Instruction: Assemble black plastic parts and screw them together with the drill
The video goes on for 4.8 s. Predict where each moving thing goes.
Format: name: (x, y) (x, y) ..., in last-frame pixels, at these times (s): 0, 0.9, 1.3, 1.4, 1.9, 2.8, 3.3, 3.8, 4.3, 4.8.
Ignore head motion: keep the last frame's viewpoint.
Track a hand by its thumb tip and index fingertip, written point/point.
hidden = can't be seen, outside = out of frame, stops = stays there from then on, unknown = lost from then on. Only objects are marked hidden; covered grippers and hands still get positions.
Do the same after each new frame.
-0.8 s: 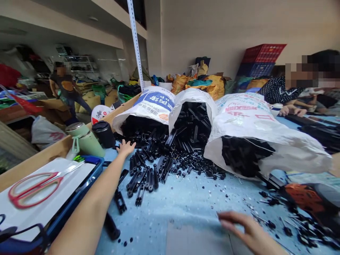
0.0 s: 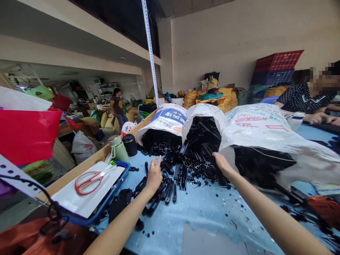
black plastic channel housing: hidden outside outside outside (217, 248) (205, 249) (205, 251) (205, 252) (205, 254) outside
short black plastic link: (156, 161) (195, 240) (204, 245) (200, 241) (203, 241) (193, 246) (188, 247) (184, 248) (181, 249) (181, 251)
long black plastic arm: hidden hidden hidden hidden hidden hidden hidden hidden (253, 203) outside
left hand: (159, 169)/(162, 158) (197, 235)/(197, 223) (207, 250)/(203, 224) (206, 248)/(205, 229) (207, 242)/(208, 225) (187, 220)/(184, 202) unknown
right hand: (213, 155)/(210, 156) (225, 243)/(216, 225) (223, 248)/(212, 223) (222, 252)/(211, 225) outside/(211, 223) (217, 226)/(211, 210) (253, 176)/(258, 165) (249, 175)/(252, 165) (265, 226)/(257, 204) outside

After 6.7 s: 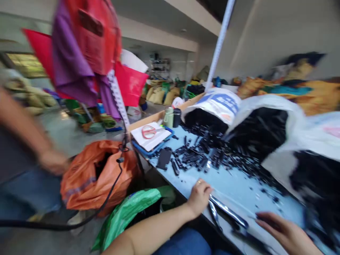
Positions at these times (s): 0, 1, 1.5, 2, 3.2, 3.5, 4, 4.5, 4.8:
black plastic channel housing: (227, 211) (228, 212) (244, 224) (239, 222) (233, 181) stops
short black plastic link: (214, 215) (218, 216) (216, 202) hidden hidden hidden hidden hidden hidden
long black plastic arm: (254, 241) (254, 241) outside (256, 244) hidden hidden hidden hidden hidden
black plastic channel housing: hidden hidden hidden hidden (252, 153) (259, 195) (247, 215) (263, 229) (256, 225)
short black plastic link: hidden hidden hidden hidden hidden (191, 136) (227, 193) (249, 207) (250, 206)
left hand: (214, 192)/(215, 193) (213, 200)/(219, 198) (247, 245)/(251, 223) (238, 227)/(240, 220) (203, 139)/(198, 136) (196, 137)/(194, 137) (229, 195)/(226, 190) (247, 210)/(251, 200) (248, 207)/(255, 200)

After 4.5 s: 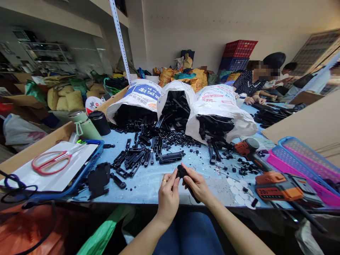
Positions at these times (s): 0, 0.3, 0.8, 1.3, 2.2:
black plastic channel housing: (188, 183) (184, 183) (184, 191) (178, 185) (178, 187)
short black plastic link: (177, 174) (177, 174) (171, 178) (160, 186) (160, 187)
long black plastic arm: (211, 152) (211, 152) (212, 154) (197, 169) (193, 191)
left hand: (177, 178)/(178, 168) (176, 176)/(179, 166) (176, 188)/(186, 184) (182, 190)/(185, 182) (192, 199)/(186, 186)
right hand: (185, 178)/(180, 165) (182, 182)/(180, 167) (213, 149)/(206, 149) (205, 173)/(200, 169) (197, 194)/(200, 190)

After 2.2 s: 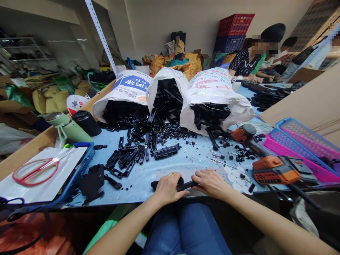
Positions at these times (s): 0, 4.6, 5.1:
black plastic channel housing: (174, 183) (187, 183) (181, 177)
long black plastic arm: (189, 185) (211, 183) (199, 186)
right hand: (194, 187)/(197, 183) (191, 191)/(190, 178) (198, 194)/(205, 181)

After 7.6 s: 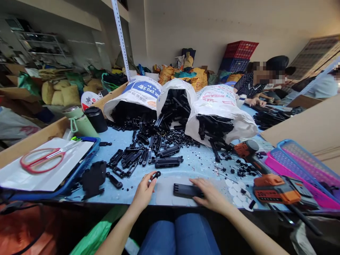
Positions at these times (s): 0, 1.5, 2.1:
black plastic channel housing: (188, 191) (177, 187) (175, 188)
short black plastic link: (155, 176) (159, 180) (155, 188)
long black plastic arm: (215, 151) (218, 151) (188, 196)
left hand: (157, 177)/(157, 170) (173, 185)/(181, 180) (185, 203)/(182, 185)
right hand: (193, 196)/(188, 180) (216, 149)/(216, 145) (193, 202)/(195, 196)

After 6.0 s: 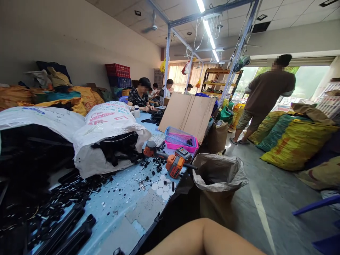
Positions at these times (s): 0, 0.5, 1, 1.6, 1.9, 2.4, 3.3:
long black plastic arm: hidden (145, 217) (133, 237) hidden hidden hidden hidden

